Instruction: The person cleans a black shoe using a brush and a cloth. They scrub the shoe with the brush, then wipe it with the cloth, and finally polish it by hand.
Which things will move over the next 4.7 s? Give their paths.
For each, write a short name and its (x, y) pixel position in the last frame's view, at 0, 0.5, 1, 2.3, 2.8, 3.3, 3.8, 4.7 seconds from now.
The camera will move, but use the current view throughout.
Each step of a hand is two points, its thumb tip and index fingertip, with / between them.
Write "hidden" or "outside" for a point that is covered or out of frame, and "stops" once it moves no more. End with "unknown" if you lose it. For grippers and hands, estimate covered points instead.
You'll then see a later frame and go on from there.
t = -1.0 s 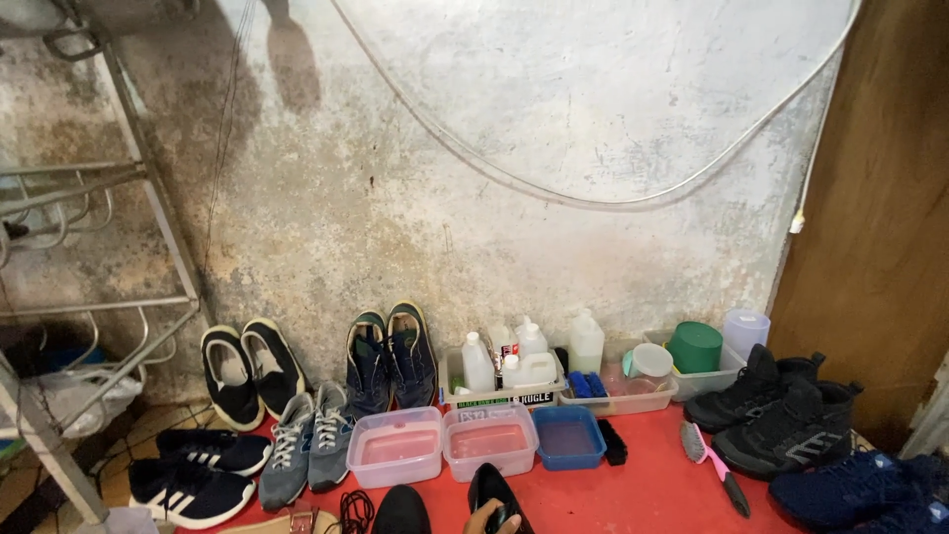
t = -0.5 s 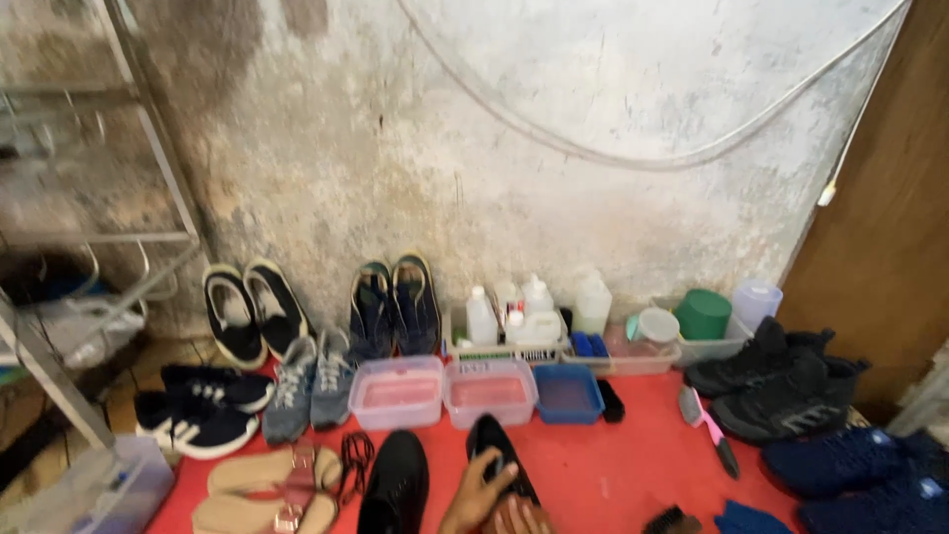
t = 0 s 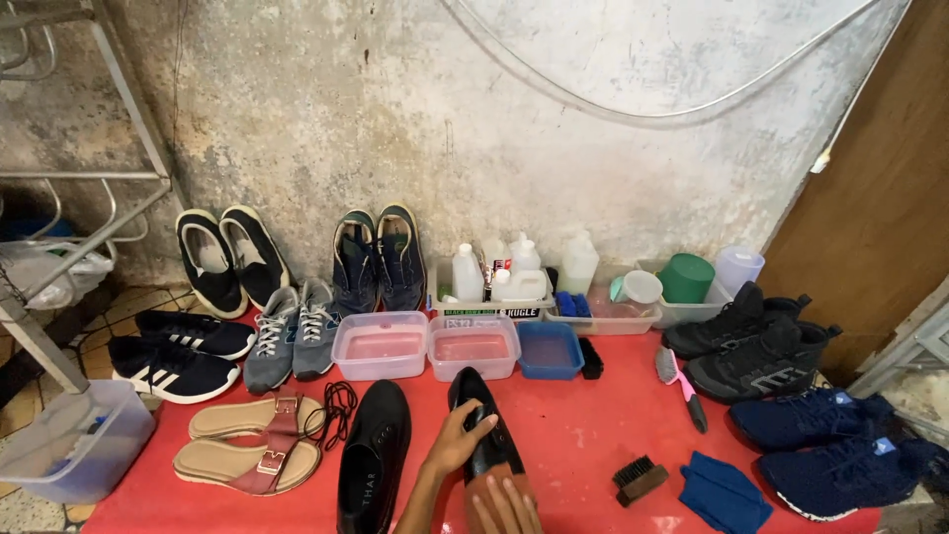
orange-brown polishing cloth: (501, 497) (495, 489) (500, 503) (501, 496) (508, 479) stops
right hand: (468, 530)/(474, 492) (461, 527)/(461, 478) (471, 528)/(471, 508) (487, 527)/(470, 482) (492, 492)/(514, 453) (491, 499)/(478, 455) (476, 500)/(485, 452) (486, 496)/(494, 454)

